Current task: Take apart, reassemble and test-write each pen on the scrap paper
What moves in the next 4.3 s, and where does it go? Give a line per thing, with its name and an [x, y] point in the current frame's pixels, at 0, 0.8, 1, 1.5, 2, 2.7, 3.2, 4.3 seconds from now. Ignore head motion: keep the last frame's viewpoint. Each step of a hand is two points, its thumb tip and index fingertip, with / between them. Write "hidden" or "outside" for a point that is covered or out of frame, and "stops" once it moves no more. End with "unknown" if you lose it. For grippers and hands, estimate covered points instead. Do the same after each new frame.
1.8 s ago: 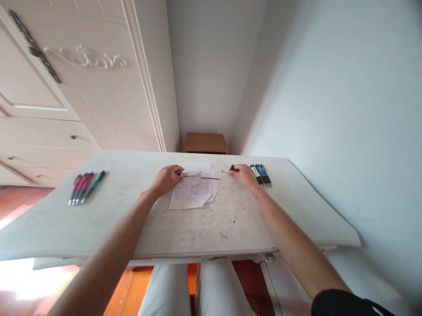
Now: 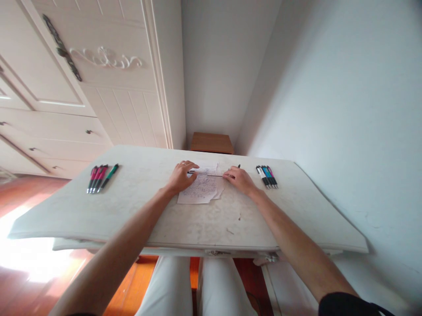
small pen spring: hidden [224, 176] [230, 175] [234, 177] [232, 179] [232, 179] [232, 179] hidden
left hand: [196, 172]/[200, 169] [205, 173]/[205, 175] [203, 172]/[204, 173] [201, 175]/[202, 173] [184, 165]/[192, 162] [172, 167]/[175, 170] [173, 169]/[176, 171] [193, 172]/[194, 172]
right hand: [224, 175]/[223, 178] [223, 175]/[222, 177] [230, 175]/[229, 178] [235, 177]/[233, 179] [252, 157]/[252, 166] [239, 200]/[247, 201] [241, 187]/[247, 201] [219, 180]/[217, 184]

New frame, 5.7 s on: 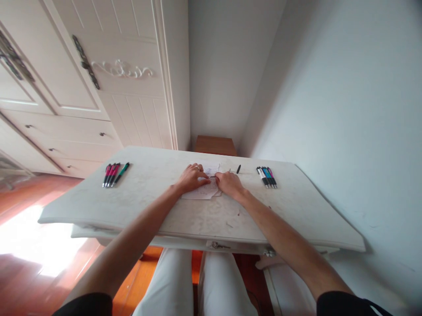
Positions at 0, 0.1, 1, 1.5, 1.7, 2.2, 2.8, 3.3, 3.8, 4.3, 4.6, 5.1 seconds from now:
white pen barrel with black clicker: [205, 171] [205, 171] [202, 172] [198, 167] [197, 168] [196, 167] [196, 165] [197, 167] stops
thin ink refill: [212, 176] [212, 176] [208, 180] [207, 180] [206, 180] [217, 167] [219, 168] [217, 169] stops
left hand: [210, 182]/[208, 180] [210, 180]/[208, 180] [207, 174]/[208, 175] [201, 167]/[202, 166] [200, 166]/[201, 166] [200, 162]/[199, 165] [202, 164]/[200, 164] [204, 168]/[201, 166] stops
right hand: [217, 178]/[217, 179] [217, 178]/[217, 179] [216, 180]/[216, 182] [216, 180]/[216, 182] [214, 180]/[214, 182] [222, 171]/[221, 172] [224, 171]/[221, 171] [222, 171]/[219, 172] stops

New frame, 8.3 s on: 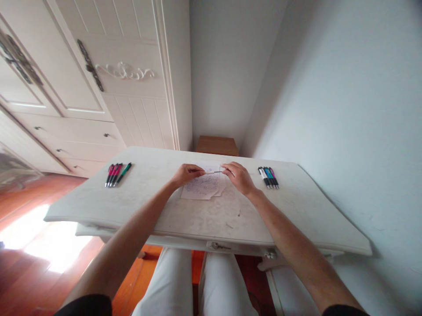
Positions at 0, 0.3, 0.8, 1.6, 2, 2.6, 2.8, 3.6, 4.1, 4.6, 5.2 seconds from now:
small pen spring: hidden hidden hidden hidden hidden [233, 176] [235, 177] [231, 171] [229, 173] [227, 175] [224, 177]
right hand: [222, 170]/[218, 167] [222, 170]/[219, 167] [220, 171]/[217, 169] [219, 172]/[216, 169] [219, 172]/[216, 166] [235, 179]/[233, 177] [236, 180]/[233, 178] [232, 172]/[231, 174] [229, 174]/[227, 175] [228, 175]/[226, 176] [225, 177]/[224, 178]

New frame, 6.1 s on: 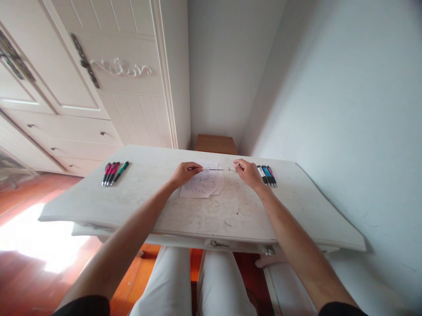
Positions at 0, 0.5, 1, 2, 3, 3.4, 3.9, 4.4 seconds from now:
black pen grip section: [239, 166] [239, 168] [229, 163] [224, 169] [217, 172] stops
right hand: [236, 165]/[232, 163] [238, 167]/[236, 165] [232, 165]/[233, 163] [225, 172]/[227, 169] [220, 174]/[220, 172] stops

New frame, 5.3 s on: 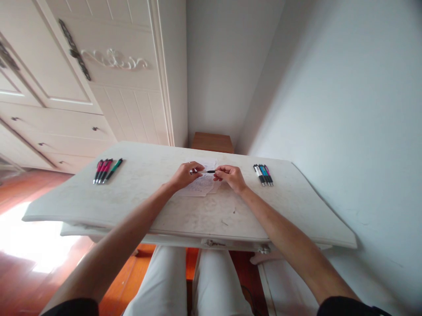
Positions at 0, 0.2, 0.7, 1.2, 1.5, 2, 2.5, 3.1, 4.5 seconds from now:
white pen barrel with black clicker: [199, 172] [199, 172] [200, 173] [200, 171] [202, 171] [201, 171] [202, 171] [207, 166] [204, 165]
black pen grip section: [211, 171] [210, 171] [210, 172] [209, 171] [211, 171] [211, 170] [213, 170] [217, 166] [219, 165]
left hand: [202, 174]/[203, 171] [203, 174]/[204, 172] [202, 172]/[203, 173] [206, 175]/[204, 174] [208, 173]/[207, 175] [203, 172]/[209, 170] [208, 173]/[206, 166] [205, 167]/[209, 166] [200, 162]/[200, 167]
right hand: [215, 172]/[215, 173] [214, 172]/[215, 173] [213, 172]/[214, 174] [211, 171]/[212, 175] [213, 170]/[214, 174] [214, 169]/[214, 173] [216, 166]/[216, 175] [221, 163]/[221, 171] [223, 162]/[223, 170]

